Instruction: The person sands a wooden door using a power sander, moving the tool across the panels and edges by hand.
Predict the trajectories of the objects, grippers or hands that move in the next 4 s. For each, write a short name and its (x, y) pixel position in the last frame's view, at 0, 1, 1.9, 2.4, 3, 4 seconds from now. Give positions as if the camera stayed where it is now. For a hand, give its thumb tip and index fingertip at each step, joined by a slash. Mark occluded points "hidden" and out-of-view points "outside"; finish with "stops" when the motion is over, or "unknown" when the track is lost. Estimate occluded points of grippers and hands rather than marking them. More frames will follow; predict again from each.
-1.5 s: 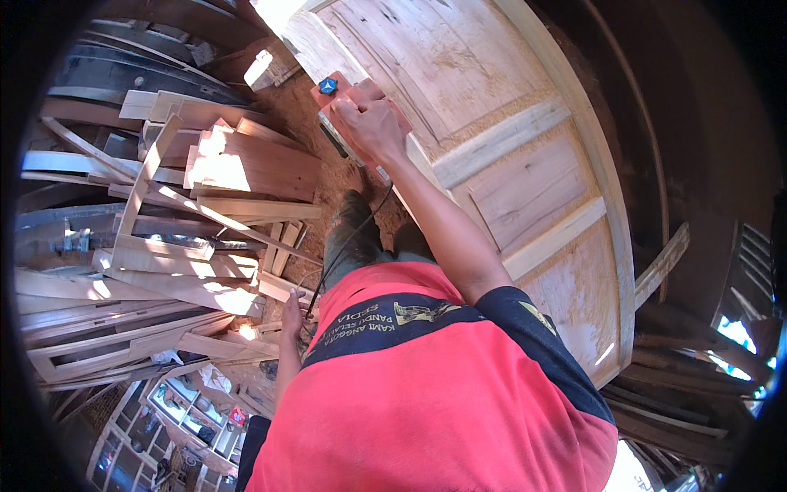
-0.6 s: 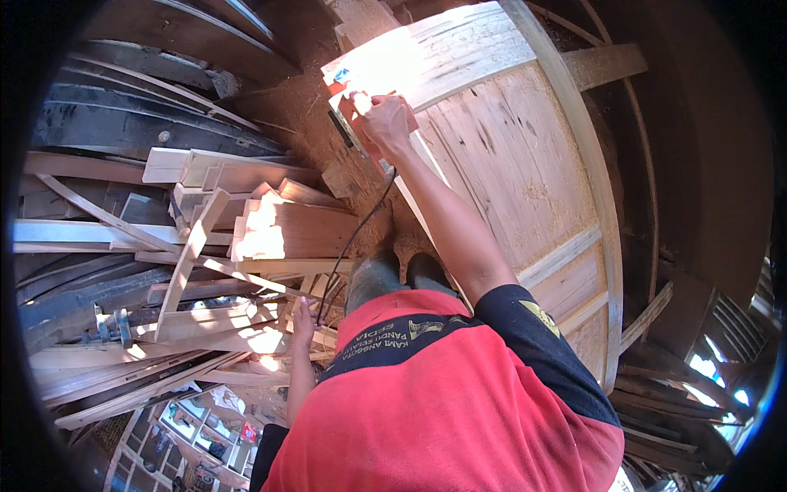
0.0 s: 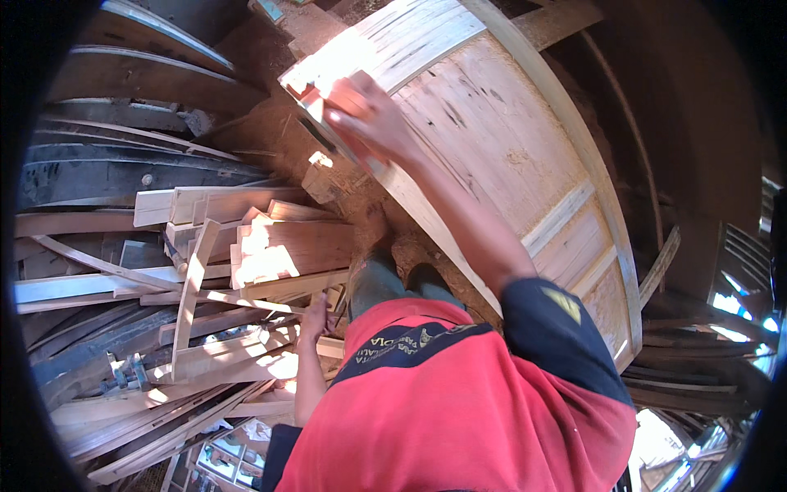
orange electric hand planer: (344, 119) (471, 469) (558, 454) (591, 419) (591, 417) (587, 403)
black power cord: (348, 252) (443, 388) (518, 418) (540, 414) (553, 420) (536, 410)
left hand: (321, 297)/(329, 306) (480, 347)/(462, 339) (525, 397)/(515, 399) (525, 420)/(517, 419) (537, 431)/(531, 428) (513, 435)/(509, 431)
right hand: (334, 118)/(344, 108) (471, 477)/(467, 474) (560, 457)/(555, 454) (590, 423)/(585, 421) (593, 423)/(589, 419) (589, 408)/(583, 400)

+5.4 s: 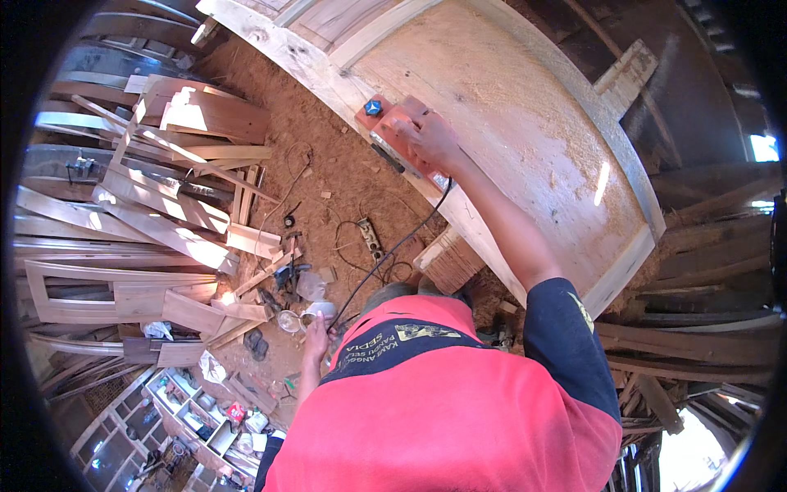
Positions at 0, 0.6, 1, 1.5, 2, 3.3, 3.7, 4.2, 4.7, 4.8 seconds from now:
orange electric hand planer: (405, 135) (358, 102) (330, 75) (298, 51) (271, 32) (225, 4) outside outside (203, 0) outside
black power cord: (384, 258) (362, 234) (336, 211) (306, 177) (284, 150) (232, 92) (228, 78) (216, 64) (210, 68) (209, 68)
left hand: (318, 312)/(331, 318) (304, 303)/(320, 307) (281, 260)/(293, 269) (242, 218)/(257, 230) (231, 201)/(246, 215) (190, 143)/(206, 152) (188, 131)/(205, 136) (180, 112)/(195, 115) (177, 109)/(191, 114) (191, 120)/(198, 126)
right hand: (395, 123)/(402, 133) (344, 86)/(355, 94) (320, 67)/(335, 74) (292, 55)/(293, 50) (257, 31)/(262, 30) outside/(226, 3) outside outside outside outside

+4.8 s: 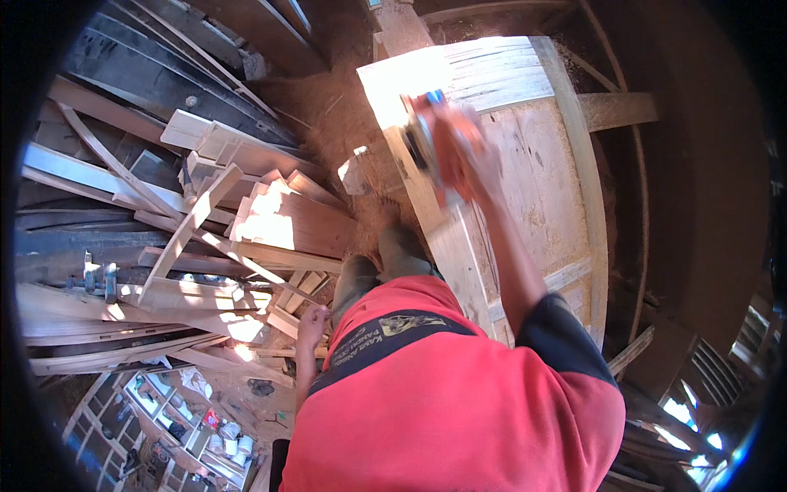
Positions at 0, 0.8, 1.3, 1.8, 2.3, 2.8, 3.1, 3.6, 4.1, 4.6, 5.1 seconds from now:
orange electric hand planer: (439, 145) (475, 405) (440, 450) (439, 464) (461, 446) (484, 354) (481, 338) (507, 323) (528, 351) (479, 338) (527, 319)
black power cord: (357, 232) (404, 339) (402, 436) (411, 454) (439, 415) (452, 343) (462, 311) (467, 364) (483, 343) stops
left hand: (324, 305)/(326, 305) (426, 217)/(430, 189) (448, 212)/(451, 180) (470, 322)/(488, 305) (467, 314)/(484, 299) (469, 233)/(506, 204) unknown
right hand: (459, 134)/(459, 133) (494, 427)/(483, 418) (446, 470)/(440, 462) (444, 475)/(439, 470) (463, 458)/(458, 448) (487, 369)/(475, 357) (477, 347)/(469, 337) (506, 326)/(499, 319) (535, 357)/(525, 346) (474, 349)/(461, 341) (529, 323)/(520, 313)

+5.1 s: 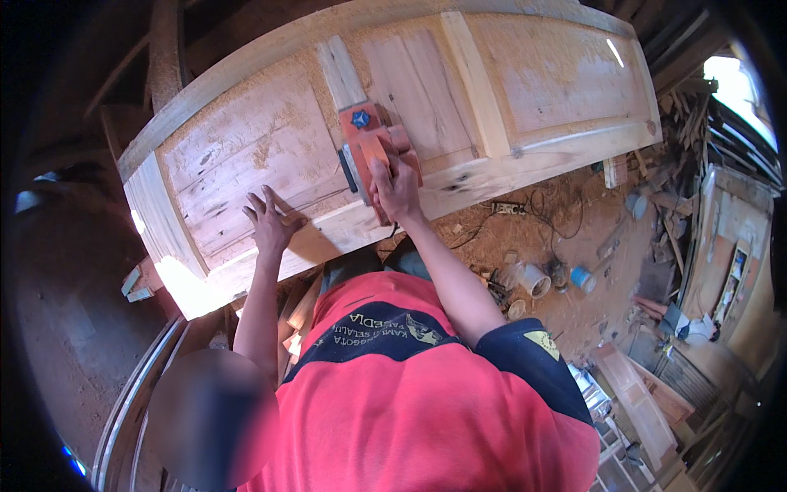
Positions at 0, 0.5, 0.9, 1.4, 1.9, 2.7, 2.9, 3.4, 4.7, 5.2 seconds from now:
orange electric hand planer: (375, 157) (394, 121) (561, 228) (617, 152) (601, 161) (591, 161) (580, 166) (523, 181) (349, 252) (272, 285)
black power cord: (389, 236) (393, 233) (490, 285) (559, 210) (562, 225) (556, 223) (541, 228) (497, 245) (425, 271) (391, 278)
left hand: (300, 223)/(262, 186) (300, 220)/(262, 185) (397, 222)/(384, 196) (534, 221)/(531, 219) (511, 287)/(510, 294) (517, 296)/(520, 303) (505, 307)/(512, 312) (485, 321)/(494, 323) (443, 341)/(459, 333) (449, 340)/(464, 325)
right hand: (373, 162)/(370, 163) (410, 105)/(406, 105) (594, 230)/(582, 225) (643, 164)/(627, 157) (618, 167)/(606, 162) (608, 168)/(594, 159) (595, 174)/(579, 162) (539, 191)/(521, 179) (348, 266)/(345, 244) (257, 308)/(251, 288)

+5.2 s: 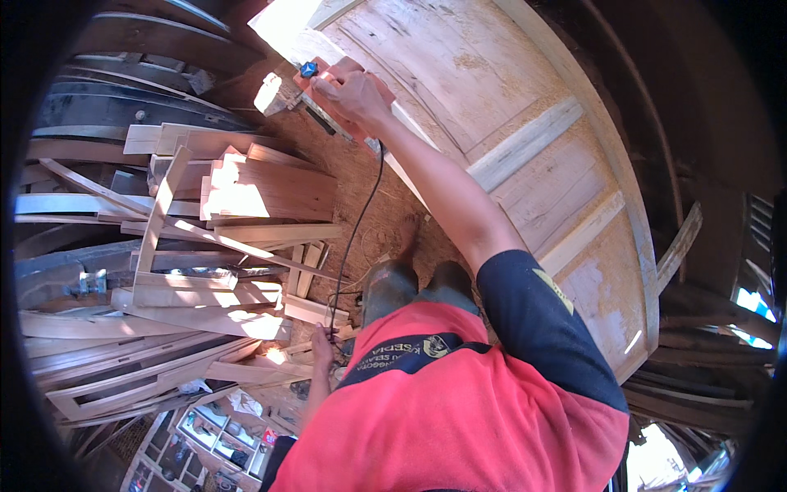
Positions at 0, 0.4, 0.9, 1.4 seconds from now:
orange electric hand planer: (341, 98) (300, 45) (541, 372) (483, 450)
black power cord: (353, 234) (317, 177) (487, 370) (453, 442)
left hand: (316, 324)/(336, 332) (320, 307)/(340, 308) (396, 234)/(394, 222) (509, 296)/(527, 272)
right hand: (314, 85)/(326, 77) (293, 51)/(295, 29) (557, 379)/(552, 372) (492, 467)/(486, 462)

